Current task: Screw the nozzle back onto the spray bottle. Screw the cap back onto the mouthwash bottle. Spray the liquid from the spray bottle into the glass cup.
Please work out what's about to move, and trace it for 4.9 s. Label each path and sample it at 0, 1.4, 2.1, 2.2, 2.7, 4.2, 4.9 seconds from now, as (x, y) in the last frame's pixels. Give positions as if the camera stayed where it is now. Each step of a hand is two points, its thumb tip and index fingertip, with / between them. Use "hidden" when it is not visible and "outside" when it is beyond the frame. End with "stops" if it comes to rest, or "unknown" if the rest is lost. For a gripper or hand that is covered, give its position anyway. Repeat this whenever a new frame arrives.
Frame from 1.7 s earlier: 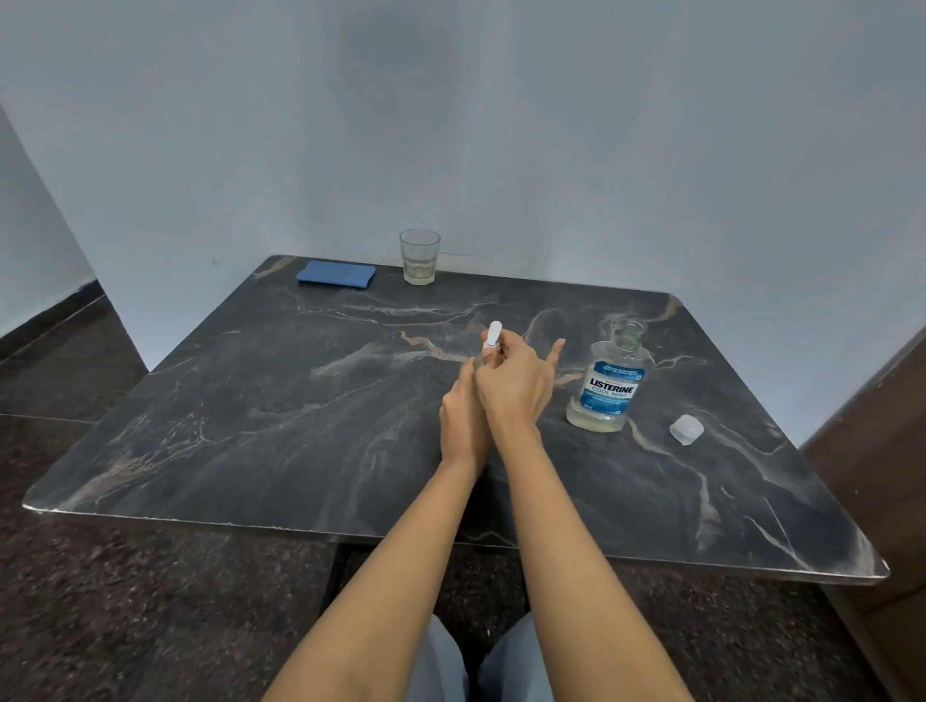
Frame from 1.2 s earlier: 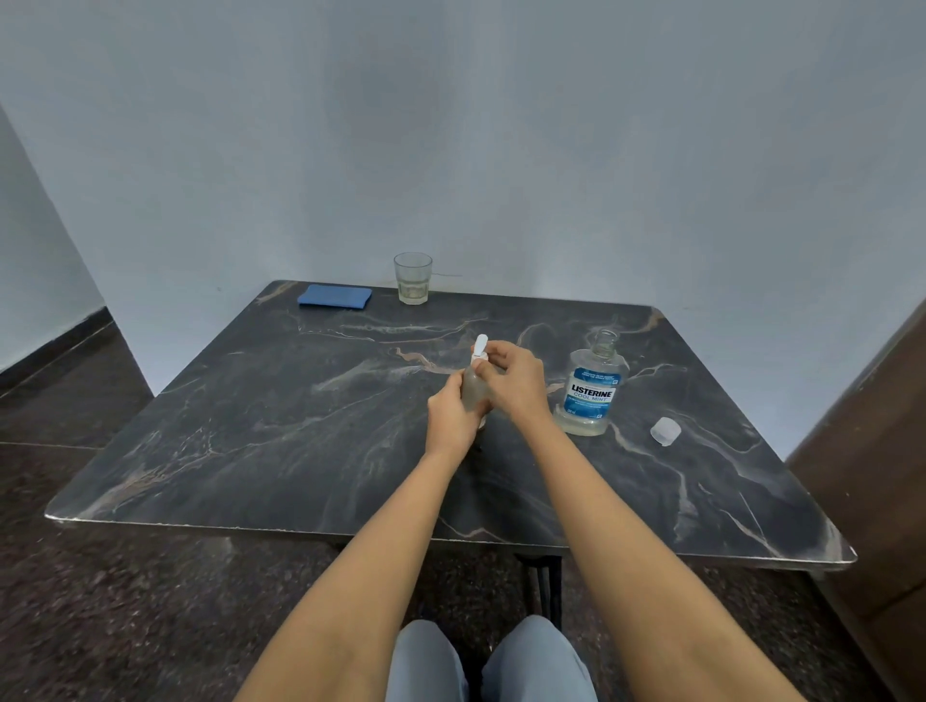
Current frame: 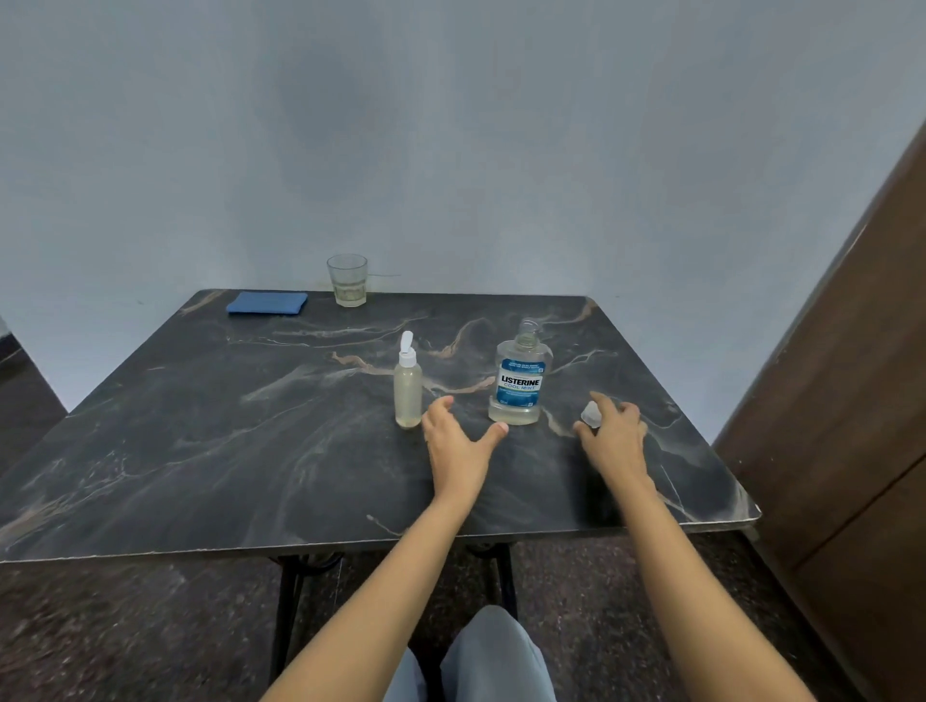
Listerine mouthwash bottle: (519, 379) (523, 381) (526, 384) (528, 383) (547, 384) stops
translucent mouthwash cap: (592, 414) (528, 327) (533, 330) (535, 327) (555, 333) (565, 332) (565, 332)
left hand: (504, 424)/(453, 398) (532, 369)/(515, 341) (526, 380)/(512, 358) (528, 380)/(514, 358) (548, 382)/(536, 358) (407, 317)/(396, 311) (366, 305)/(331, 293)
right hand: (582, 427)/(591, 402) (537, 335)/(510, 319) (518, 333)/(549, 323) (523, 338)/(542, 322) (554, 335)/(548, 321) (487, 306)/(483, 304) (409, 326)/(421, 313)

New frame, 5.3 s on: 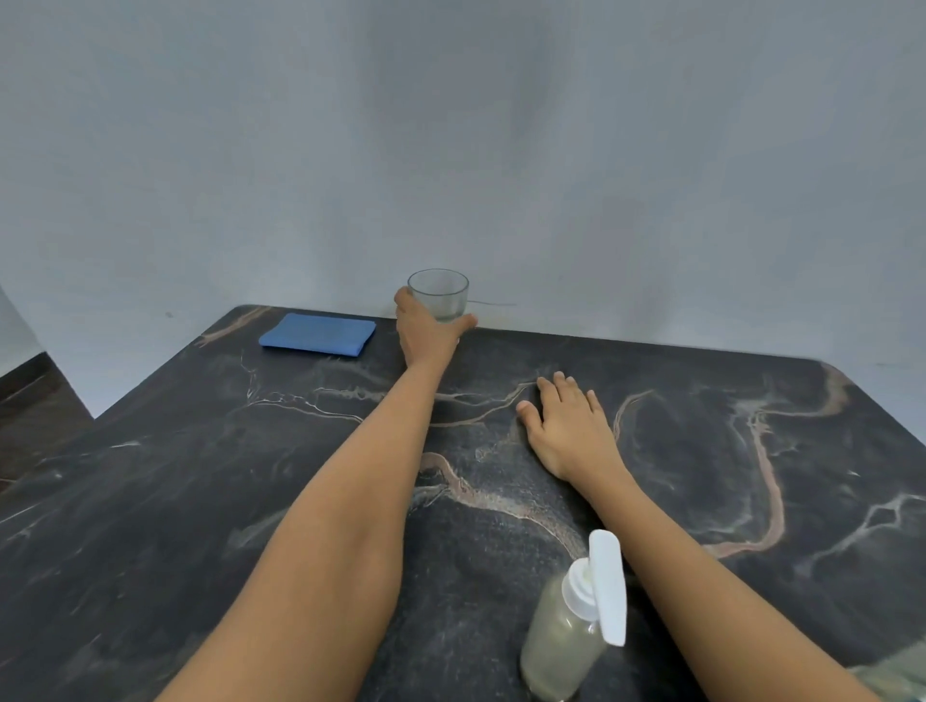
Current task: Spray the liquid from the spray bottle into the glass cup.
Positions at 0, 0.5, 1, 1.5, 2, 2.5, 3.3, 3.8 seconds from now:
small clear spray bottle: (561, 644) (561, 644) (561, 644) (562, 649) (610, 628) outside outside outside
white pump nozzle: (599, 585) (599, 585) (599, 585) (588, 583) (680, 529) (461, 648) outside (412, 700)
clear glass cup: (438, 300) (421, 327) (346, 562) outside stops
left hand: (475, 319)/(415, 294) (458, 334)/(398, 310) (424, 577)/(321, 485) outside/(287, 597) outside/(297, 595) outside/(299, 594) stops
right hand: (525, 399)/(542, 374) (543, 405)/(537, 383) (617, 565)/(596, 501) (555, 668)/(561, 575) (571, 589)/(646, 523) (470, 692)/(457, 519) outside/(375, 621) outside/(387, 605)

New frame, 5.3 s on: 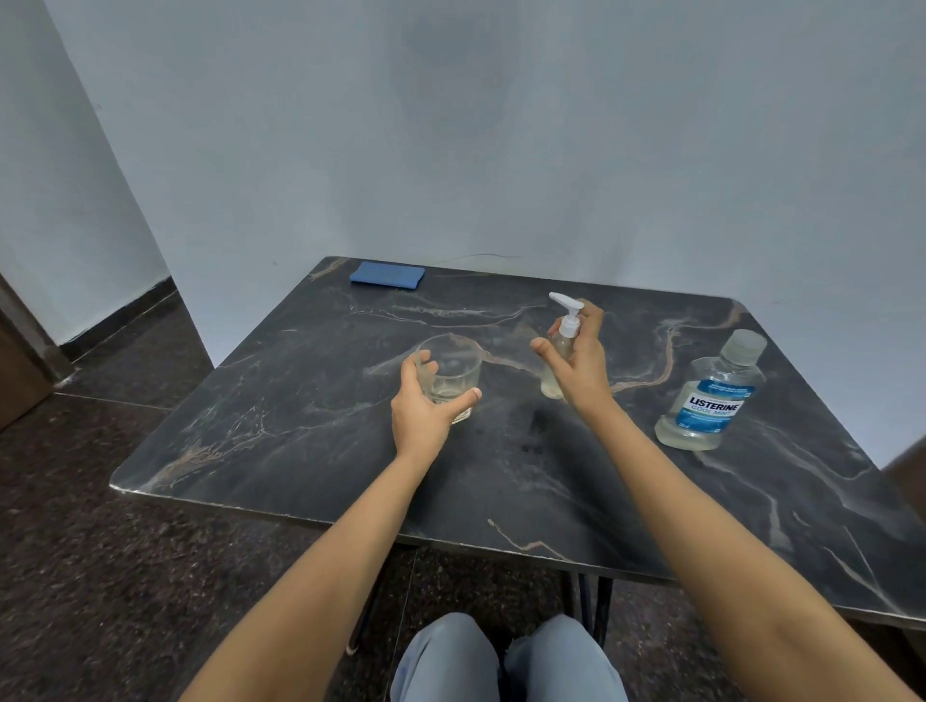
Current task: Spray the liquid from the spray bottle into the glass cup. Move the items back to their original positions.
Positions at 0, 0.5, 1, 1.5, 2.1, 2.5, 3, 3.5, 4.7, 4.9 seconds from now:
small clear spray bottle: (558, 365) (562, 369) (562, 303) (548, 268) stops
white pump nozzle: (569, 313) (575, 322) (576, 259) (559, 229) (551, 230) stops
Listerine mouthwash bottle: (710, 402) (710, 402) (710, 402) (710, 402) (710, 402) (710, 402) (710, 402) (713, 395) (638, 279) (627, 273)
translucent mouthwash cap: (744, 346) (744, 346) (744, 346) (744, 346) (744, 346) (744, 346) (744, 346) (740, 341) (651, 238) (640, 233)
clear glass cup: (450, 375) (468, 347) (474, 292) (477, 260) stops
left hand: (481, 390)/(432, 355) (497, 359)/(453, 325) (500, 302)/(458, 276) (496, 268)/(463, 246) (493, 268)/(445, 254) (502, 287)/(463, 280) (564, 386)/(537, 368) (562, 405)/(541, 390) (512, 318)/(497, 312) (515, 320)/(500, 315)
right hand: (536, 338)/(567, 305) (533, 364)/(573, 322) (544, 313)/(567, 292) (535, 275)/(554, 258) (529, 283)/(556, 268) (549, 312)/(565, 295) (618, 411)/(641, 391) (655, 408)/(748, 394) (607, 290)/(653, 281) (600, 282)/(642, 273)

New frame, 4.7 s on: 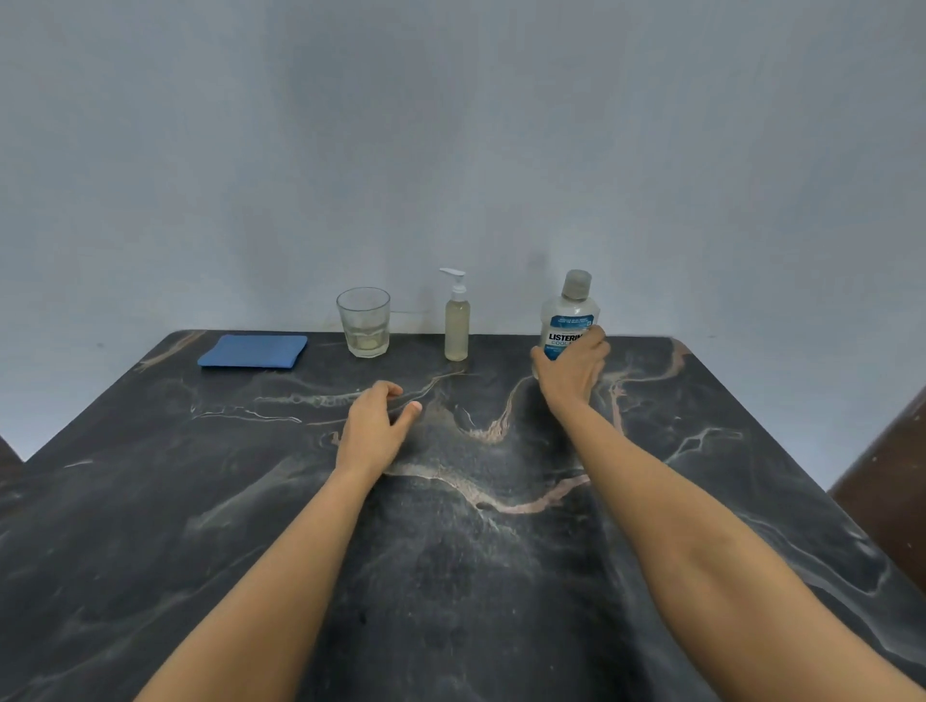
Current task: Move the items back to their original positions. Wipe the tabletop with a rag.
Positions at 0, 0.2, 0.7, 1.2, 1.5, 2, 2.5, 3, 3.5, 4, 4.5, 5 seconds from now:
Listerine mouthwash bottle: (569, 333) (555, 324) (549, 315) stops
translucent mouthwash cap: (577, 284) (564, 277) (555, 268) stops
folded blue rag: (253, 352) (253, 352) (253, 352) (253, 352) (253, 352) (245, 351) (296, 400) (652, 528) outside (631, 675) outside (636, 667)
left hand: (417, 402)/(400, 392) (422, 403)/(404, 396) (420, 400)/(402, 396) (274, 434)/(255, 423) (239, 443)/(224, 438) (240, 439)/(228, 433) (255, 476)/(259, 480) (386, 640)/(382, 638) (418, 690)/(406, 677) (417, 689)/(407, 686) (422, 696)/(409, 690) outside/(527, 678)
right hand: (534, 349)/(586, 333) (525, 338)/(573, 322) (518, 339)/(567, 327) (379, 378)/(386, 351) (290, 370)/(287, 351) (273, 355)/(268, 350) (339, 372)/(331, 377) (720, 504)/(697, 490) outside/(611, 653) (589, 681)/(567, 599) outside/(570, 629) (624, 680)/(599, 599)

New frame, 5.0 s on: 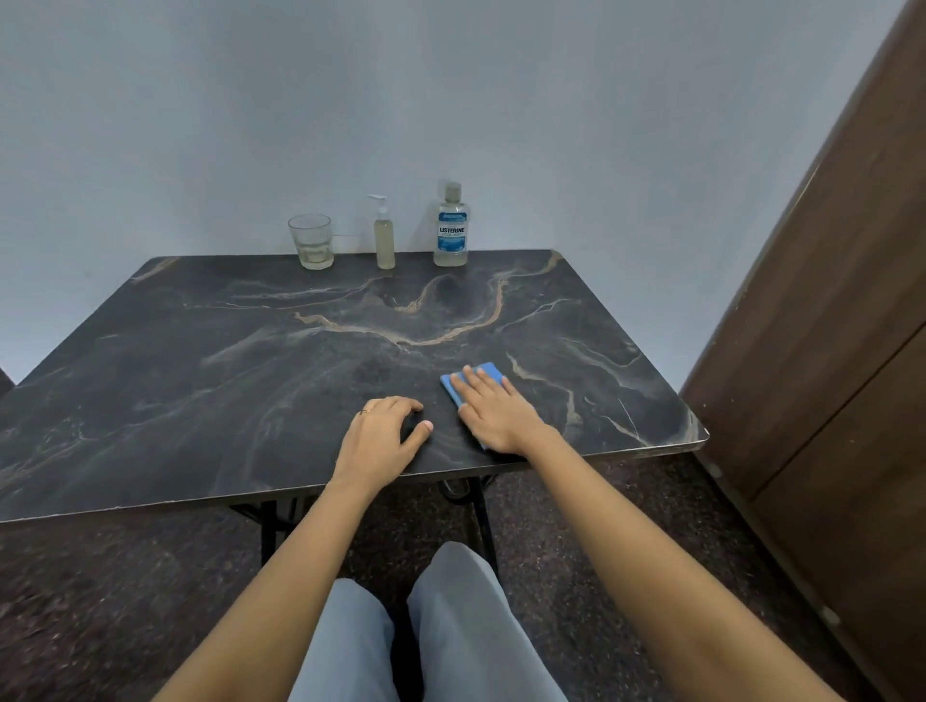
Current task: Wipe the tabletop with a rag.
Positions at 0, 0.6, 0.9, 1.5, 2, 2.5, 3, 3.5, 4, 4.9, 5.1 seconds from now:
folded blue rag: (482, 400) (490, 391) (556, 374) (462, 360) (528, 361) (420, 339) (372, 424) (459, 337) (282, 393) (412, 322) (342, 328)
left hand: (427, 420)/(419, 404) (437, 427)/(428, 399) (437, 424)/(432, 395) (435, 417)/(432, 399) (291, 410)/(291, 395) (271, 399)/(273, 389) (262, 401)/(260, 390) (246, 400)/(245, 386) (217, 395)/(211, 401) (173, 407)/(161, 397) (171, 408)/(163, 396)
right hand: (474, 404)/(466, 375) (473, 397)/(467, 369) (541, 372)/(538, 348) (445, 366)/(442, 341) (512, 358)/(510, 335) (403, 339)/(404, 318) (368, 428)/(349, 399) (447, 336)/(448, 317) (260, 408)/(252, 380) (399, 326)/(402, 306) (326, 333)/(329, 311)

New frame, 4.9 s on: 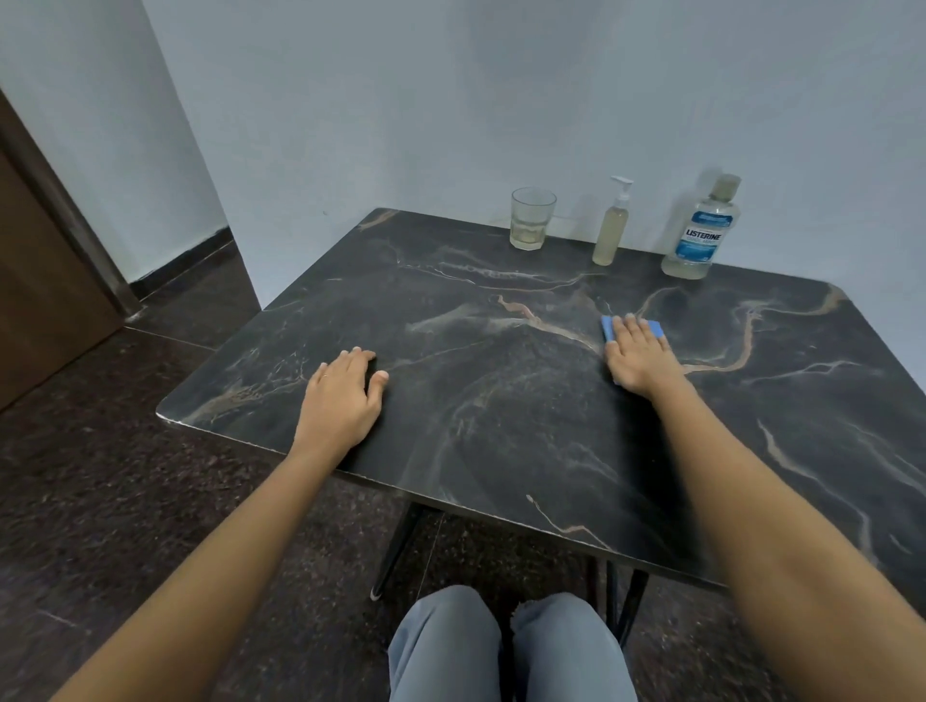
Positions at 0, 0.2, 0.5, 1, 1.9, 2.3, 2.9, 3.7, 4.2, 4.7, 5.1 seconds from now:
folded blue rag: (635, 344) (551, 330) (438, 371) (494, 456) (414, 317) (357, 445) (518, 339) (298, 426) (259, 398) (326, 308) (476, 321)
left hand: (377, 371)/(367, 356) (376, 372)/(369, 356) (358, 360)/(352, 366) (318, 361)/(316, 378) (292, 356)/(293, 354) (267, 348)/(269, 381) (243, 350)/(252, 360) (197, 343)/(228, 358) (160, 331)/(188, 326) (244, 344)/(233, 333) (246, 344)/(236, 340)
right hand: (613, 342)/(619, 318) (530, 329)/(535, 304) (409, 382)/(407, 348) (475, 457)/(451, 419) (386, 329)/(385, 304) (344, 459)/(318, 422) (496, 334)/(493, 310) (285, 440)/(259, 409) (232, 405)/(209, 383) (316, 305)/(310, 287) (460, 322)/(460, 301)

